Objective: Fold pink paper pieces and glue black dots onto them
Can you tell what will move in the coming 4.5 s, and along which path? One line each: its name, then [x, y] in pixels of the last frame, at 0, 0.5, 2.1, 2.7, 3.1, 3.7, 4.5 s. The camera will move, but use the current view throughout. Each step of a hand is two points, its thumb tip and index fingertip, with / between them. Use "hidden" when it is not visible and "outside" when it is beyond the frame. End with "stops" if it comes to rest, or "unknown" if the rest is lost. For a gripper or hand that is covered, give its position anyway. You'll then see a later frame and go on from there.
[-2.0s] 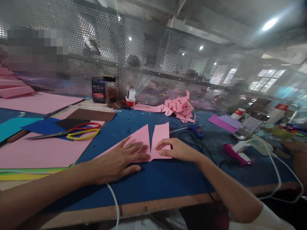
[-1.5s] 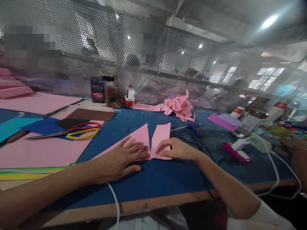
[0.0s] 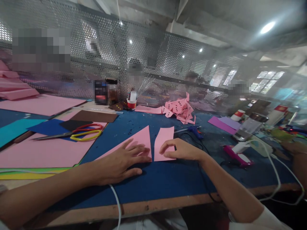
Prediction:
pink paper triangle: [140, 140] [138, 154] [138, 154] [138, 154] [132, 151] [132, 152] [136, 144]
pink paper strip: [164, 141] [154, 141] [149, 109] stops
left hand: [141, 172]/[153, 161] [142, 150]/[145, 136] [126, 140]/[133, 133] [124, 142]/[133, 137] [121, 143]/[127, 143] [123, 145]/[127, 141] [123, 137]/[124, 133]
right hand: [165, 155]/[160, 154] [153, 148]/[147, 148] [152, 104]/[154, 104] [152, 111]/[152, 110] [139, 162]/[136, 151] [139, 163]/[138, 155] [149, 138]/[152, 131]

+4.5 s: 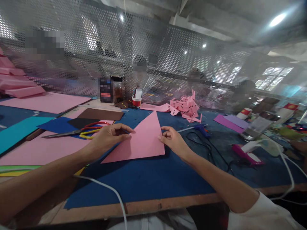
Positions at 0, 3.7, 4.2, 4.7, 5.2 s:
pink paper triangle: [143, 142] [147, 136] [147, 135] [150, 133] [159, 126]
left hand: [133, 135]/[133, 131] [134, 138]/[135, 135] [134, 137]/[134, 135] [132, 136]/[134, 133] [136, 140]/[137, 137]

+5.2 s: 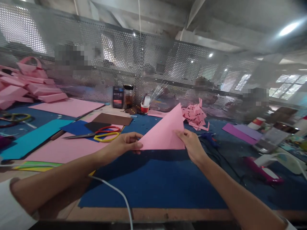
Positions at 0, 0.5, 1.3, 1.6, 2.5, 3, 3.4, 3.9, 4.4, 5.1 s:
pink paper triangle: [166, 133] [167, 136] [162, 129] [165, 148] [159, 167] [160, 171] [161, 170] [160, 169] stops
left hand: [145, 145]/[145, 142] [145, 146]/[146, 137] [140, 138]/[143, 137] [138, 139]/[141, 136] [139, 152]/[140, 151] [145, 158]/[151, 160] [145, 158]/[152, 159] stops
right hand: [175, 131]/[173, 131] [177, 131]/[176, 134] [183, 128]/[180, 123] [193, 122]/[187, 118] [171, 146]/[170, 147] [161, 149]/[161, 150] [169, 149]/[168, 149] [169, 148]/[170, 148] [181, 148]/[181, 148] [182, 147]/[182, 147]

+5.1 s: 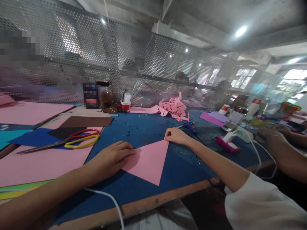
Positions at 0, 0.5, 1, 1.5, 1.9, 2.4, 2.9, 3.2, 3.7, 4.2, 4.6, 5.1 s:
left hand: [129, 156]/[138, 154] [129, 155]/[138, 154] [129, 152]/[137, 153] [145, 143]/[147, 145] [145, 145]/[146, 145] [140, 146]/[141, 145] [137, 148]/[138, 146] [133, 149]/[134, 147] [126, 150]/[128, 149] [119, 153]/[120, 150] [111, 155]/[112, 152] [104, 157]/[105, 154]
right hand: [167, 138]/[167, 138] [166, 135]/[167, 134] [160, 139]/[158, 139] [158, 141]/[156, 141] stops

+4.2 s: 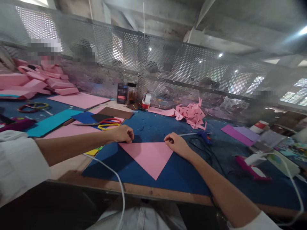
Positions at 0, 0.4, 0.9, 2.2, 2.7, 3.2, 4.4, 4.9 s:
left hand: [131, 142]/[132, 140] [125, 142]/[126, 140] [120, 142]/[121, 140] [144, 140]/[146, 141] [146, 140]/[146, 140] [147, 140]/[146, 141] [147, 139]/[146, 141] [150, 141]/[154, 145]
right hand: [167, 142]/[165, 142] [167, 142]/[165, 142] [167, 142]/[165, 142] [151, 141]/[152, 142] [158, 142]/[156, 140] [168, 142]/[166, 140] [178, 139]/[178, 138] [170, 143]/[168, 143]

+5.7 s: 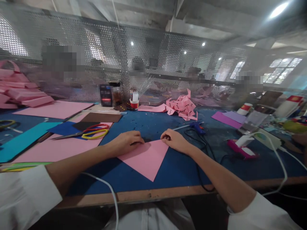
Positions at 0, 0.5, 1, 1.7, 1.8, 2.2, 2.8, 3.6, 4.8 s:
pink paper triangle: [147, 158] [147, 158] [147, 157] [146, 157] [146, 157] [146, 158] [146, 158] [144, 158] [145, 150]
left hand: [140, 143]/[144, 145] [134, 143]/[138, 146] [127, 145]/[132, 147] [116, 147]/[122, 150] [115, 148]/[121, 149] [109, 149]/[117, 150] [102, 151]/[111, 152] [113, 150]/[117, 147] [126, 126]/[126, 129]
right hand: [164, 140]/[162, 140] [164, 140]/[162, 140] [164, 140]/[162, 140] [165, 139]/[162, 140] [164, 139]/[162, 140] [164, 139]/[162, 141] [164, 140]/[162, 140] [156, 149]/[153, 145] [138, 158]/[147, 152]

